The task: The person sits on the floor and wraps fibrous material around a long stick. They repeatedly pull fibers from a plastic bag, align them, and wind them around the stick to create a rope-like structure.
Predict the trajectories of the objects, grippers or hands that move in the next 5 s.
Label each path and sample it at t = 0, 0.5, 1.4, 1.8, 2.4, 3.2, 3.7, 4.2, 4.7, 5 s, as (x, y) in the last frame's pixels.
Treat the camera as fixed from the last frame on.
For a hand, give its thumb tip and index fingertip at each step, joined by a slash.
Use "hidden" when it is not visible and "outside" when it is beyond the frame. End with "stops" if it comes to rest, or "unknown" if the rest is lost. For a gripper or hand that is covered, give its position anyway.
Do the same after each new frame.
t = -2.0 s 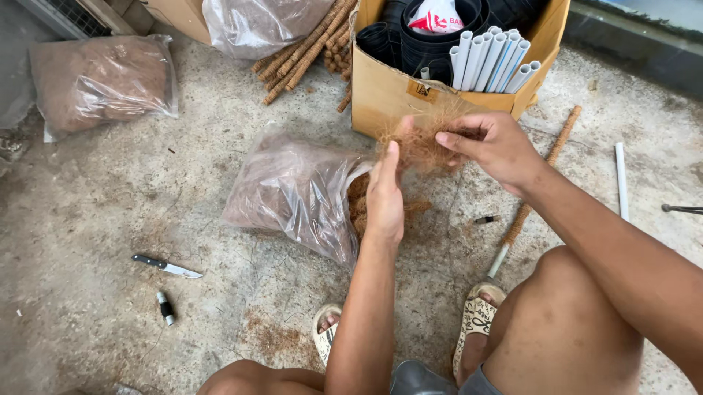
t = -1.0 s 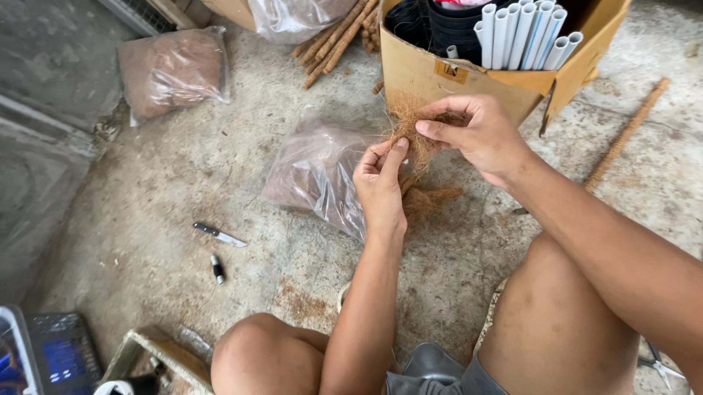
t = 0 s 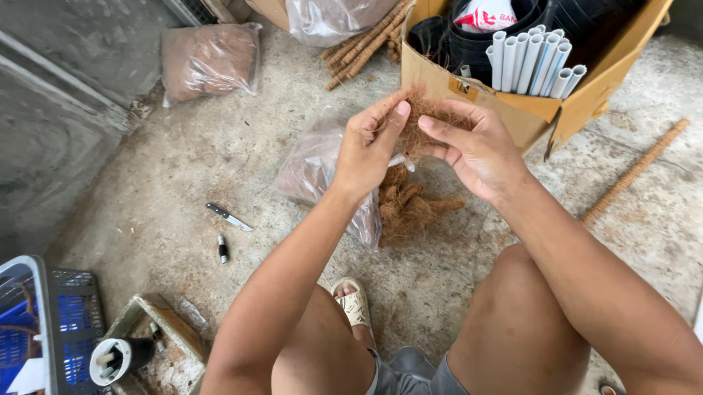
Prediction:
tuft of brown coconut fiber: (423, 126) (429, 154) (429, 124) (428, 129) (431, 130) (442, 144) (428, 147) (424, 121) (419, 141) (414, 134)
left hand: (407, 108)/(418, 90) (424, 144)/(443, 117) (411, 129)/(393, 89) (400, 126)/(389, 94) (445, 162)/(396, 95) (420, 154)/(436, 116) (419, 147)/(430, 135) (402, 124)/(402, 105) (397, 129)/(399, 123) (388, 118)/(392, 114)
right hand: (430, 123)/(423, 105) (438, 143)/(429, 136) (436, 116)/(433, 101) (420, 126)/(418, 110) (418, 122)/(414, 112) (433, 141)/(423, 129) (420, 150)/(425, 119) (413, 132)/(406, 115) (419, 133)/(411, 129) (423, 129)/(414, 124)

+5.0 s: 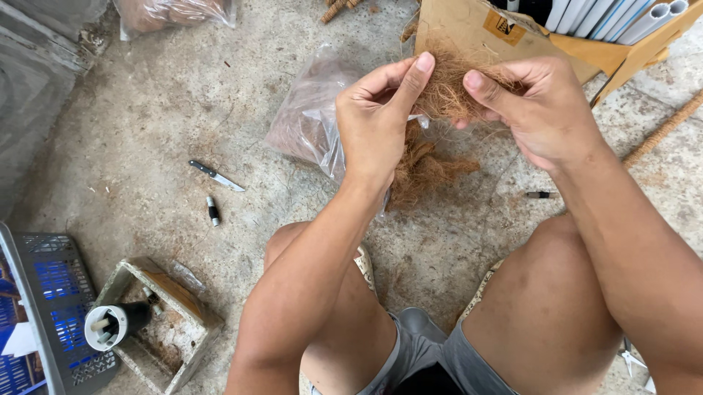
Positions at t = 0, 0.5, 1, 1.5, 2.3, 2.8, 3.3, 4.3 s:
tuft of brown coconut fiber: (456, 88) (461, 93) (489, 98) (476, 100) (457, 95) (482, 89) (466, 83) (447, 108)
left hand: (426, 66)/(428, 60) (445, 78)/(441, 40) (467, 115)/(485, 56) (451, 92)/(455, 62) (444, 83)/(449, 53) (463, 108)/(478, 58) (449, 65)/(454, 54) (445, 102)/(444, 89)
right hand: (469, 81)/(455, 74) (459, 85)/(444, 72) (488, 79)/(469, 73) (481, 85)/(467, 64) (450, 102)/(432, 103) (496, 60)/(460, 69) (466, 74)/(438, 75) (437, 126)/(422, 111)

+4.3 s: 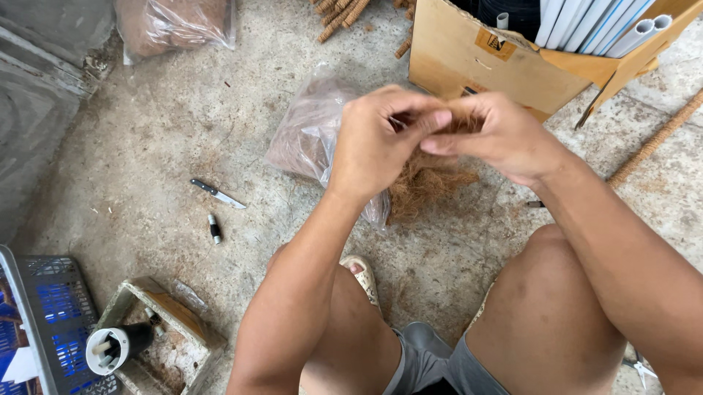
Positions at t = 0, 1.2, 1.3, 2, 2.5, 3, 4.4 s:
tuft of brown coconut fiber: (445, 126) (446, 138) (447, 132) (457, 115) (462, 120) (463, 107) (441, 120)
left hand: (443, 121)/(442, 108) (416, 118)/(451, 109) (424, 111)/(444, 72) (445, 119)/(464, 70) (448, 102)/(455, 57) (451, 95)/(456, 70) (444, 106)/(446, 103)
right hand: (436, 143)/(422, 130) (456, 111)/(428, 128) (452, 116)/(430, 126) (465, 90)/(440, 95) (456, 108)/(437, 113) (455, 107)/(438, 83) (474, 89)/(481, 90)

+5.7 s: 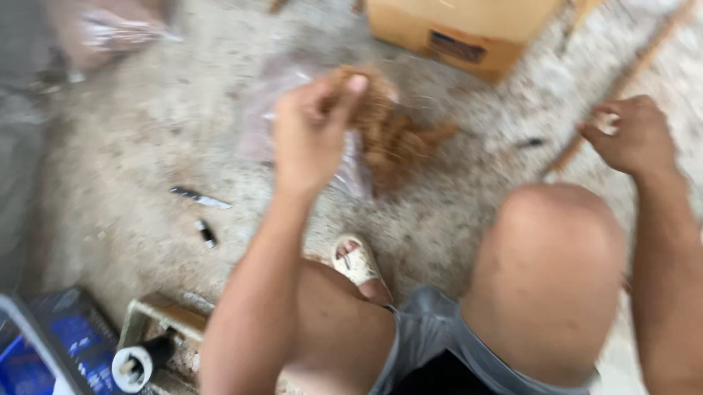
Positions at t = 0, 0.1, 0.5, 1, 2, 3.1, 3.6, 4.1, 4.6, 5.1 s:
tuft of brown coconut fiber: (362, 99) (370, 98) (381, 123) (464, 135) (488, 136) (498, 131) (469, 135) (466, 114) (454, 125) (467, 143)
pipe partly wrapped in coconut fiber: (621, 82) (621, 82) (621, 82) (621, 82) outside hidden hidden (608, 96) (571, 70) hidden
tube spool of black thread: (529, 143) (529, 143) (529, 143) (543, 138) (634, 144) outside outside (647, 40) (582, 51) (576, 61)
left hand: (364, 77)/(368, 77) (374, 79)/(379, 75) (387, 109)/(387, 110) (469, 129)/(467, 138) (495, 125)/(486, 147) (523, 132)/(532, 114) (492, 137)/(505, 119) (444, 118)/(478, 102) (451, 102)/(465, 113) (479, 128)/(491, 109)
right hand: (584, 130)/(604, 117) (596, 154)/(609, 150) (591, 219)/(595, 219) (532, 134)/(556, 141) (613, 134)/(606, 150) (680, 53)/(649, 47) (624, 62)/(600, 19) (559, 40)/outside (507, 52)/(511, 12) (508, 68)/(511, 29)

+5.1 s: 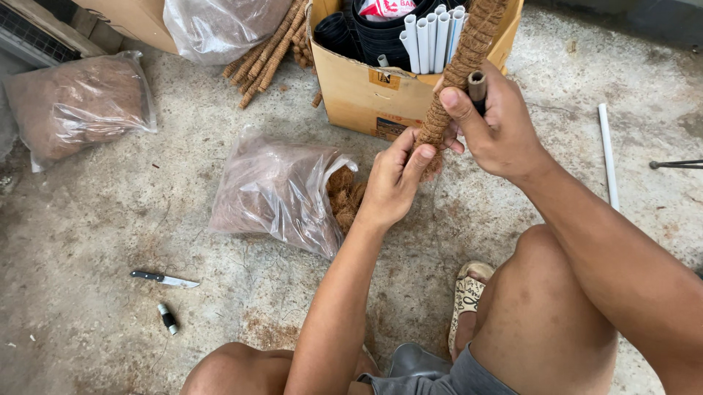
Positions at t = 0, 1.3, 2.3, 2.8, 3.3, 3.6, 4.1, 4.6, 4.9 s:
tuft of brown coconut fiber: (428, 159) (418, 150) (391, 134) (395, 133) (403, 143) (407, 153) (406, 153) (402, 160) (405, 170)
pipe partly wrapped in coconut fiber: (470, 53) (466, 103) (439, 99) (436, 98) (453, 101) (452, 103) (448, 97) stops
tube spool of black thread: (477, 91) (504, 89) (450, 125) (447, 128) (474, 105) (475, 103) (468, 106) (471, 101) (472, 100)
left hand: (435, 144)/(439, 140) (452, 158)/(441, 127) (402, 128)/(403, 103) (404, 131)/(411, 125) (410, 139)/(419, 129) (422, 157)/(432, 147) (418, 159)/(426, 160) (412, 163)/(424, 154) (399, 154)/(419, 154)
right hand: (447, 95)/(443, 87) (478, 91)/(470, 88) (422, 131)/(423, 111) (419, 132)/(424, 114) (449, 110)/(440, 114) (454, 109)/(442, 119) (443, 111)/(431, 117) (448, 106)/(435, 112) (449, 104)/(438, 104)

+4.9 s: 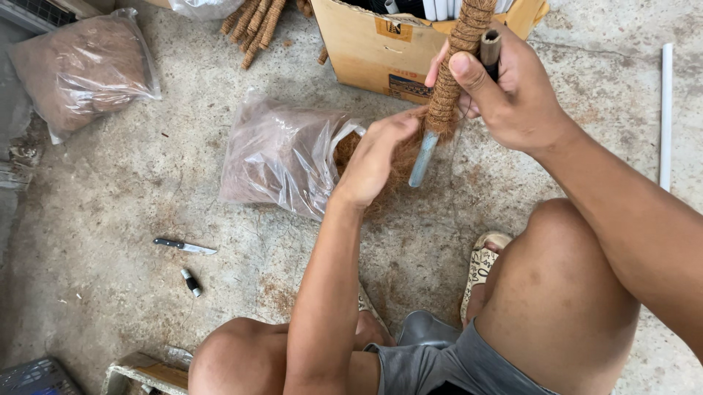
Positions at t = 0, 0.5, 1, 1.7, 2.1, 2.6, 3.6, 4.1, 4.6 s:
tuft of brown coconut fiber: (411, 137) (431, 131) (421, 129) (387, 122) (385, 123) (422, 140) (397, 87) (442, 71) (559, 149)
pipe partly wrapped in coconut fiber: (464, 46) (462, 38) (462, 42) (422, 51) (398, 52) (475, 81) (475, 58) (513, 84) (582, 188)
tube spool of black thread: (490, 53) (487, 49) (487, 54) (510, 66) (500, 87) (502, 84) (490, 88) hidden hidden
left hand: (404, 120)/(428, 117) (420, 110)/(432, 109) (461, 123)/(426, 108) (417, 106)/(413, 113) (419, 105)/(413, 123) (455, 145)/(441, 112) (399, 91)/(408, 59) (321, 79)/(343, 63) (375, 169)/(378, 164)
right hand: (459, 61)/(447, 59) (455, 58)/(439, 62) (456, 61)/(436, 72) (470, 63)/(461, 83) (457, 92)/(466, 108) (435, 91)/(438, 90) (425, 101)/(436, 93) (486, 51)/(500, 46) (579, 164)/(591, 156)

